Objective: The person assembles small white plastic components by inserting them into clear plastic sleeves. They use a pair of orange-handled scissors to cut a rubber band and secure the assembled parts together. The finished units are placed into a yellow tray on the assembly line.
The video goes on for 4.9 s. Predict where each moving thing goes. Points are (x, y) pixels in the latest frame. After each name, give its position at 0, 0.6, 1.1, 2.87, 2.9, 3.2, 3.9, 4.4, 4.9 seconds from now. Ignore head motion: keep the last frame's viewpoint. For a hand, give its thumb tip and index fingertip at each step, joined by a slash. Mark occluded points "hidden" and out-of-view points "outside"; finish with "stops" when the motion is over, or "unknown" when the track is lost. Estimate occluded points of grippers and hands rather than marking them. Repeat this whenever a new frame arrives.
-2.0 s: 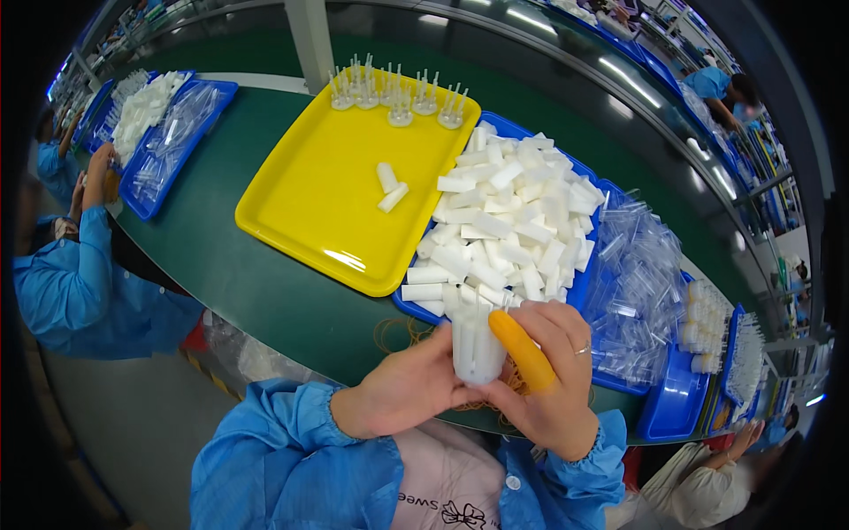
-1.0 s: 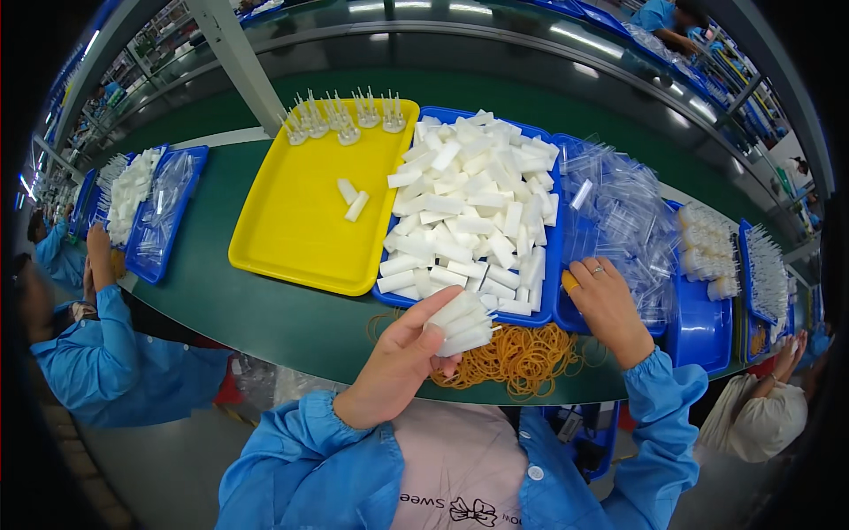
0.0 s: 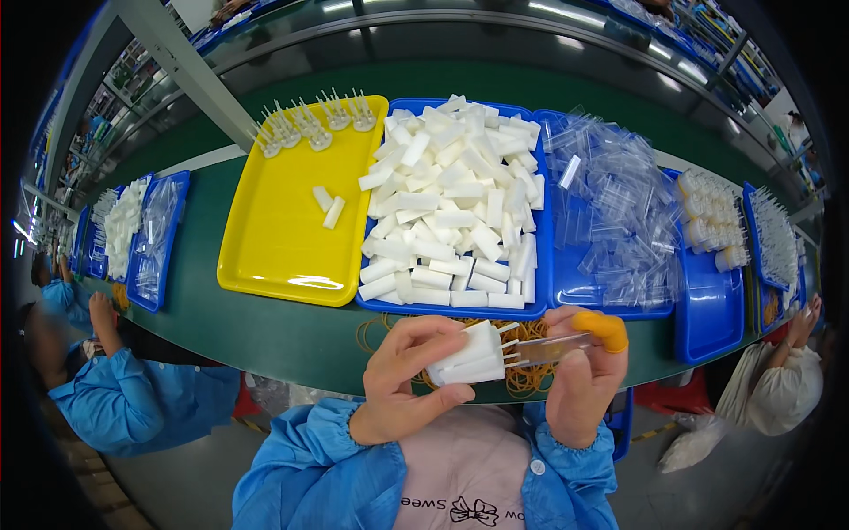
white pronged plastic assembly: (468, 355) (471, 359) (465, 364) (484, 363) (484, 363) (481, 353) (452, 328) (472, 343) (483, 351)
clear plastic sleeve: (548, 348) (537, 355) (530, 360) (500, 366) (500, 366) (489, 363) (458, 340) (478, 355) hidden
left hand: (473, 392)/(462, 338) (473, 395)/(468, 343) (469, 387)/(470, 356) (459, 388)/(454, 347) (460, 388)/(456, 347) (458, 379)/(453, 340) (423, 350)/(421, 314) (452, 379)/(443, 341) (464, 389)/(480, 345)
right hand: (561, 357)/(584, 317) (546, 366)/(564, 321) (530, 374)/(549, 331) (522, 369)/(534, 347) (519, 371)/(532, 349) (507, 368)/(520, 344) (580, 279)/(589, 265) (556, 313)/(557, 283) (541, 329)/(547, 302)

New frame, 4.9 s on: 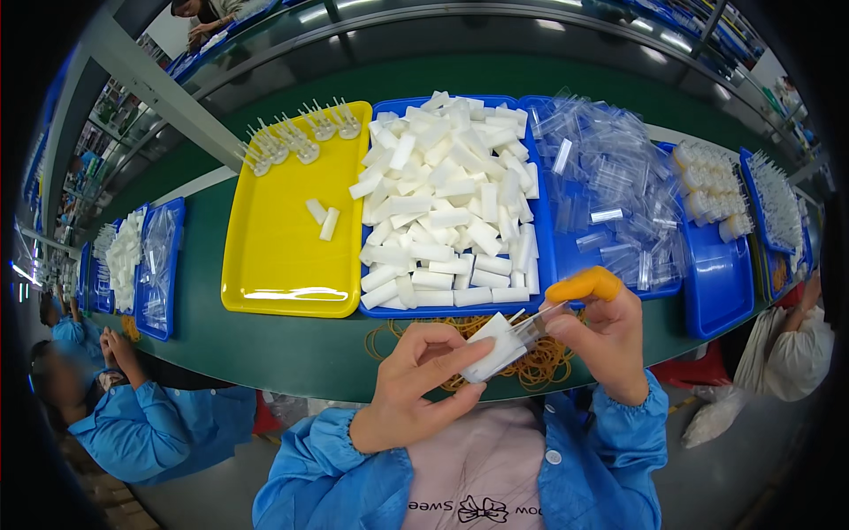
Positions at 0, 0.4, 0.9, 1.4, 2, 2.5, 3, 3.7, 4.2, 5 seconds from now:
white pronged plastic assembly: (491, 348) (484, 320) (490, 351) (487, 347) (472, 323) (497, 336) (508, 338) (501, 331) (506, 343) (488, 323)
clear plastic sleeve: (537, 326) (522, 324) (513, 347) (495, 360) (480, 335) (506, 348) hidden hidden hidden hidden
clear plastic sleeve: hidden hidden hidden hidden hidden (573, 297) (560, 316) (544, 328) (518, 351) (496, 335)
left hand: (476, 389)/(487, 343) (467, 356)/(457, 310) (466, 383)/(459, 336) (466, 378)/(459, 333) (446, 349)/(439, 311) (478, 377)/(465, 337) (490, 377)/(498, 325) (477, 367)/(470, 314) (482, 373)/(479, 326) (463, 355)/(460, 309)
right hand: (547, 321)/(550, 294) (556, 319)/(558, 294) (526, 359)/(540, 340) (518, 351)/(530, 333) (586, 255)/(577, 235) (589, 300)/(593, 258) (572, 326)/(581, 281) (571, 326)/(577, 302) (538, 355)/(547, 336) (586, 236)/(594, 213)

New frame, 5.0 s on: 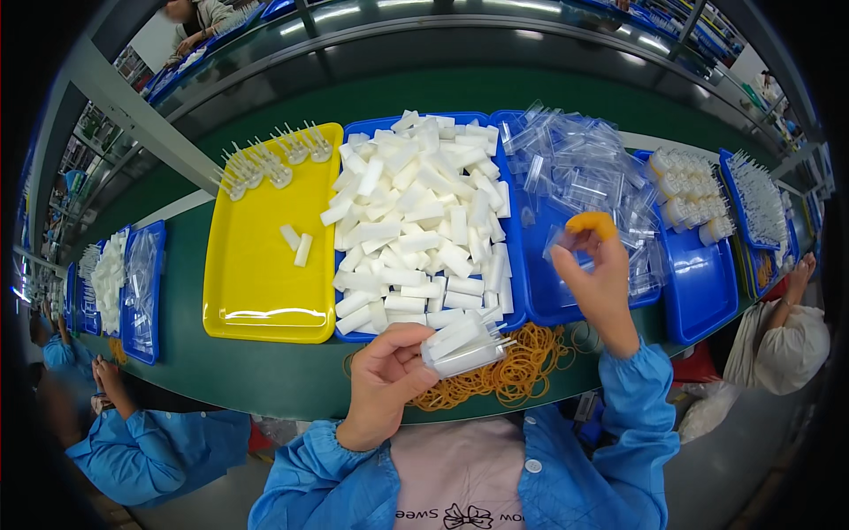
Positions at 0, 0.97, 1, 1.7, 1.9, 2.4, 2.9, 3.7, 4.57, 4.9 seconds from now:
white pronged plastic assembly: (460, 346) (483, 363) (483, 363) (474, 356) (467, 370) (479, 376) (454, 345) (462, 353) (483, 373) (476, 384)
clear plastic sleeve: (558, 244) (531, 349) (530, 349) (517, 353) (504, 371) (485, 389) (462, 360) hidden hidden hidden
clear plastic sleeve: hidden (549, 244) (549, 244) (549, 244) (549, 244) (549, 244) (549, 244) (531, 315) (524, 343) (488, 343)
left hand: (437, 378)/(432, 333) (466, 402)/(472, 360) (466, 403)/(473, 362) (450, 389)/(450, 344) (438, 399)/(437, 349) (452, 409)/(444, 360) (427, 372)/(414, 316) (443, 390)/(426, 348) (476, 418)/(465, 317) (467, 376)/(505, 354)
right hand: (559, 253)/(566, 230) (542, 358)/(556, 322) (541, 359)/(555, 323) (537, 349)/(548, 325) (534, 366)/(547, 346) (506, 390)/(524, 372) (568, 261)/(578, 228) (543, 327)/(554, 281) (528, 366)/(536, 317) (496, 423)/(494, 319)

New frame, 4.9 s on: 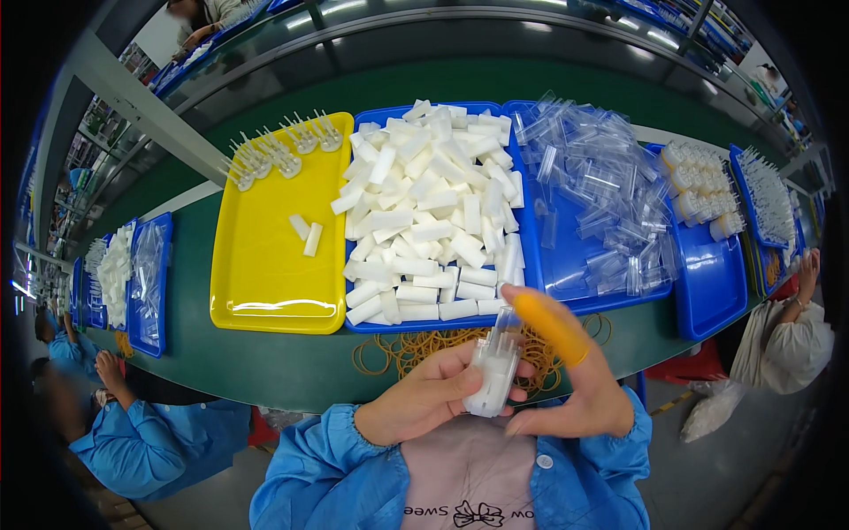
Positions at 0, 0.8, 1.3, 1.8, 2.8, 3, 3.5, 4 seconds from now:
white pronged plastic assembly: (490, 378) (474, 389) (416, 367) (418, 379) (492, 426) (493, 413) (421, 382) (479, 389)
tan rubber band: hidden hidden hidden hidden (509, 412) (504, 411) (490, 409) (488, 390)
left hand: (482, 369)/(518, 347) (471, 390)/(505, 354) (416, 352)/(438, 343) (421, 373)/(439, 356) (509, 445)/(517, 413) (506, 439)/(518, 402) (445, 409)/(456, 340) (488, 399)/(485, 323)
right hand: (510, 418)/(510, 310) (464, 431)/(456, 385) (614, 329)/(622, 319) (599, 327)/(608, 317) (519, 407)/(513, 381) (467, 465)/(455, 456) (579, 434)/(565, 406) (490, 409)/(506, 365)

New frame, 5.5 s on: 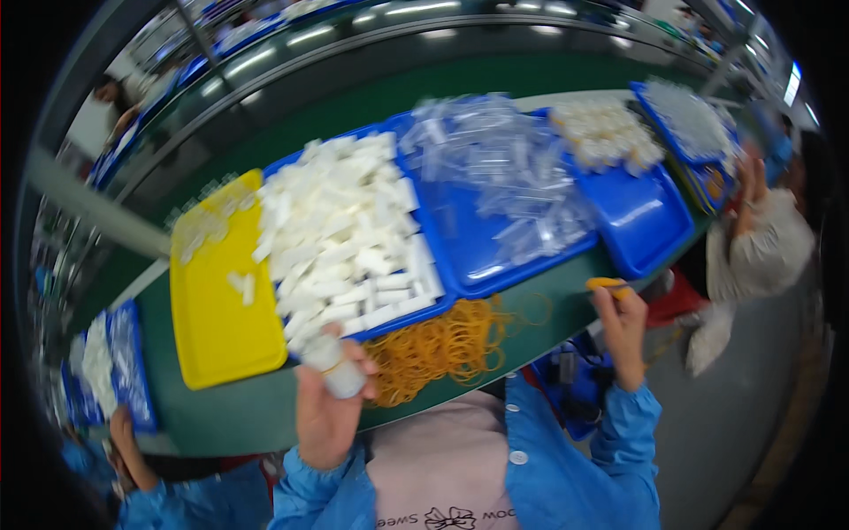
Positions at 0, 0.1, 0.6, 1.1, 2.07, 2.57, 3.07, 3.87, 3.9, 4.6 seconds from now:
white pronged plastic assembly: (334, 367) (350, 365) (403, 372) (408, 374) (408, 376) (401, 374) (405, 380) (411, 386) (411, 386) (410, 399)
tan rubber band: (336, 367) (352, 369) (401, 383) (403, 381) (406, 385) (400, 384) (403, 388) (411, 398) (411, 398) (408, 408)
metal tweezers: (616, 286) (615, 289) (503, 299) (469, 313) (489, 306) (466, 298) (469, 313) (468, 308) (467, 309) (467, 323)
left hand: (298, 366)/(337, 323) (320, 369)/(359, 323) (414, 387)/(409, 331) (429, 393)/(416, 333) (422, 391)/(418, 340) (411, 386)/(415, 340) (402, 389)/(421, 352) (401, 387)/(424, 349) (401, 389)/(423, 349) (388, 379)/(438, 369)
right hand: (602, 290)/(597, 286) (600, 293)/(598, 289) (486, 305)/(460, 316) (445, 331)/(428, 341) (461, 322)/(443, 333) (452, 305)/(433, 319) (435, 337)/(427, 340) (448, 331)/(431, 342) (446, 335)/(430, 344) (448, 345)/(432, 358)

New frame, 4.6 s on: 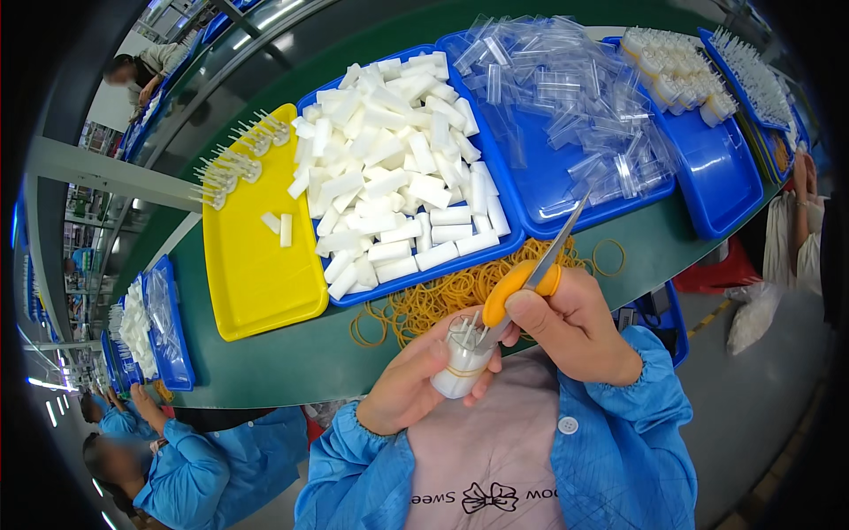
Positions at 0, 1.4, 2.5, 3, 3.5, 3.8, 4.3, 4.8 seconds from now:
white pronged plastic assembly: (463, 360) (460, 361) (463, 362) (455, 345) (478, 337) (487, 352) (508, 349) (506, 339)
tan rubber band: (460, 371) (459, 370) (460, 367) (453, 351) (479, 329) (486, 344) (510, 342) (510, 337)
metal tweezers: (539, 273) (532, 283) (541, 289) (598, 254) (630, 232) stops
left hand: (439, 339)/(496, 324) (439, 354)/(481, 319) (436, 320)/(491, 321) (422, 301)/(487, 302) (462, 323)/(497, 298) (461, 334)/(511, 310) (491, 345)/(528, 307) (499, 338)/(523, 293)
right hand: (515, 300)/(493, 315) (497, 317)/(486, 319) (505, 318)/(490, 321) (647, 238)/(650, 230) (504, 377)/(512, 296) (494, 397)/(491, 312) (509, 396)/(512, 301) (501, 390)/(506, 296)

